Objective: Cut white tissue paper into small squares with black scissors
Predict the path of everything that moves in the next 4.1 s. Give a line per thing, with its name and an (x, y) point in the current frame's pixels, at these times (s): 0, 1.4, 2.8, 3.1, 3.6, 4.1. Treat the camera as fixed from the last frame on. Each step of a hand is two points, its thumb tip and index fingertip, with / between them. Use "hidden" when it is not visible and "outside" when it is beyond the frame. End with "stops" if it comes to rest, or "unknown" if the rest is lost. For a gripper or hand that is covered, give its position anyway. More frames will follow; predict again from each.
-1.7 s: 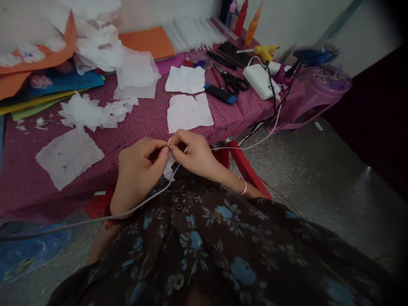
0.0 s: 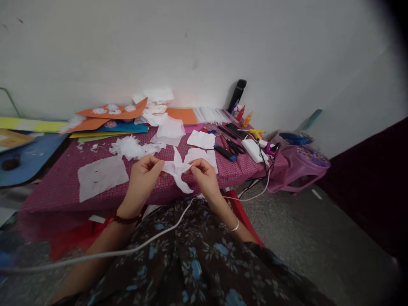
thin white tissue ply: (175, 168) (188, 174) (191, 179) stops
thin white tissue ply: (180, 169) (191, 172) (194, 178) (195, 178) (199, 175) (193, 180)
left hand: (164, 162)/(161, 168) (180, 169)/(177, 174) (188, 177)/(184, 186) (186, 178)/(180, 187) (181, 172)/(179, 173) (180, 183)/(180, 186)
right hand: (190, 168)/(190, 169) (199, 172)/(201, 176) (197, 175)/(195, 164) (202, 166)/(202, 171) (211, 162)/(211, 166) (195, 174)/(196, 157)

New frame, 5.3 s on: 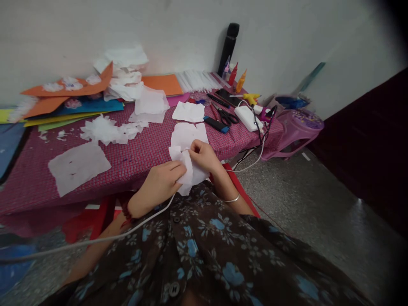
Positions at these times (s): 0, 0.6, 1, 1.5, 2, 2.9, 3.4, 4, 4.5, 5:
thin white tissue ply: (184, 170) (187, 176) (188, 173) (193, 175) (188, 179) (186, 165) (180, 159) (179, 161) (179, 171) (175, 169)
thin white tissue ply: (189, 171) (189, 176) (190, 173) (193, 175) (188, 179) (186, 165) (180, 159) (179, 161) (179, 171) (177, 169)
left hand: (177, 176)/(182, 179) (182, 180)/(188, 181) (181, 180)/(187, 181) (175, 159)/(175, 158) (175, 159)/(174, 162) (152, 128)/(166, 151) (175, 159)/(173, 163) (170, 163)/(162, 171) (168, 168)/(166, 172) (174, 160)/(160, 170)
right hand: (187, 152)/(191, 154) (184, 164)/(182, 164) (188, 156)/(188, 155) (186, 151)/(192, 156) (180, 158)/(182, 159) (177, 134)/(182, 142) (175, 130)/(179, 137) (172, 156)/(165, 139) (173, 152)/(177, 158) (174, 150)/(180, 158)

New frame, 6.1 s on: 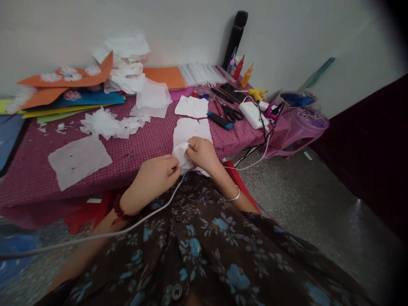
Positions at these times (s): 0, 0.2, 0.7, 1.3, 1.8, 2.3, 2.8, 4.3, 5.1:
thin white tissue ply: (182, 158) (179, 159) (176, 163) (177, 160) (177, 170) (158, 160) (134, 146) (80, 161) (80, 161)
thin white tissue ply: (182, 158) (179, 159) (176, 162) (178, 160) (180, 167) (188, 148) (196, 140) (129, 153) (138, 146)
left hand: (178, 168)/(172, 176) (181, 164)/(170, 164) (170, 148)/(168, 152) (170, 157)/(164, 166) (179, 157)/(164, 168) (151, 140)/(145, 149) (119, 140)/(113, 148) (49, 154)/(61, 153) (189, 125)/(193, 116)
right hand: (187, 146)/(187, 152) (182, 145)/(186, 154) (173, 150)/(179, 159) (182, 150)/(182, 149) (180, 147)/(190, 152) (191, 137)/(191, 139) (201, 126)/(201, 126) (144, 134)/(140, 128) (213, 121)/(208, 122)

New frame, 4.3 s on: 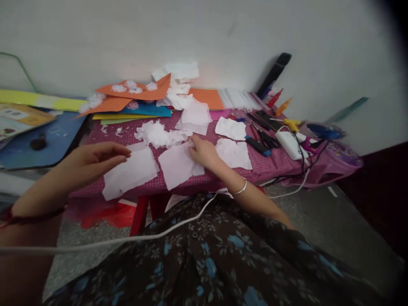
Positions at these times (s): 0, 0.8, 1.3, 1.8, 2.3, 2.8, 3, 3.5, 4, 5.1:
thin white tissue ply: (178, 164) (194, 161) stops
larger white tissue square: (234, 154) (234, 154) (237, 147) (217, 155) (223, 158) (223, 157) (223, 157) (222, 157) (229, 161) (226, 150)
left hand: (127, 158)/(130, 157) (231, 145)/(233, 136) (231, 140)/(235, 140) (207, 145)/(200, 137) (232, 161)/(234, 161) (240, 164)/(240, 165) (241, 164)/(239, 166) (238, 162)/(238, 164) (228, 153)/(226, 153) (223, 154)/(223, 148)
right hand: (190, 147)/(187, 142) (259, 147)/(253, 146) (245, 153)/(252, 131) (243, 147)/(240, 151) (243, 148)/(238, 148) (241, 153)/(238, 148) (241, 152)/(237, 149) (242, 155)/(238, 148) (244, 155)/(245, 148) (244, 148)/(249, 136)

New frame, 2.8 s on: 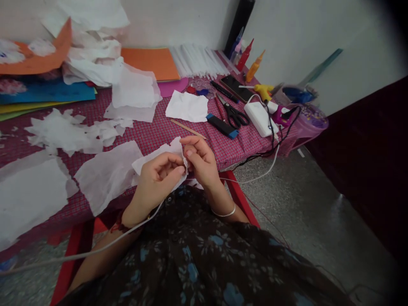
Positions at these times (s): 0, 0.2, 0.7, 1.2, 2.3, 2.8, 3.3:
larger white tissue square: (164, 157) (165, 157) (164, 158) (175, 161) (166, 148) (158, 146) (162, 141)
left hand: (184, 167)/(185, 168) (186, 166)/(185, 168) (184, 162)/(185, 164) (164, 154)/(161, 154) (148, 162)/(149, 151) (107, 163)/(94, 148) (161, 142)/(163, 144)
right hand: (185, 150)/(181, 143) (184, 150)/(180, 143) (182, 156)/(182, 143) (193, 149)/(195, 139) (190, 141)/(200, 120) (182, 138)/(187, 117) (185, 129)/(180, 115)

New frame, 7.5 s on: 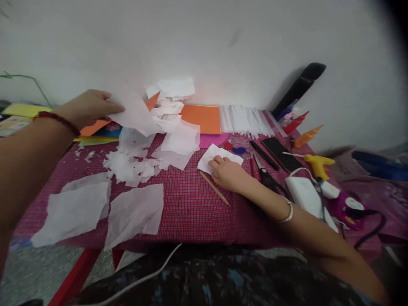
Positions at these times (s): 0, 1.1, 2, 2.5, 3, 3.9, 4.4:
larger white tissue square: (133, 110) (133, 129) stops
small folded white tissue: (219, 159) (164, 173) (164, 170) (165, 168) (172, 164) (167, 173) (165, 166)
left hand: (122, 114)/(122, 113) (160, 155)/(157, 157) (163, 160)/(159, 167) (162, 158)/(160, 158) (170, 291)/(163, 297) (159, 153)/(161, 163) (155, 159)/(153, 165)
right hand: (214, 175)/(211, 168) (163, 170)/(170, 164) (172, 168)/(180, 172) (178, 158)/(181, 158) (186, 152)/(186, 154) (172, 168)/(179, 175) (174, 160)/(180, 164)

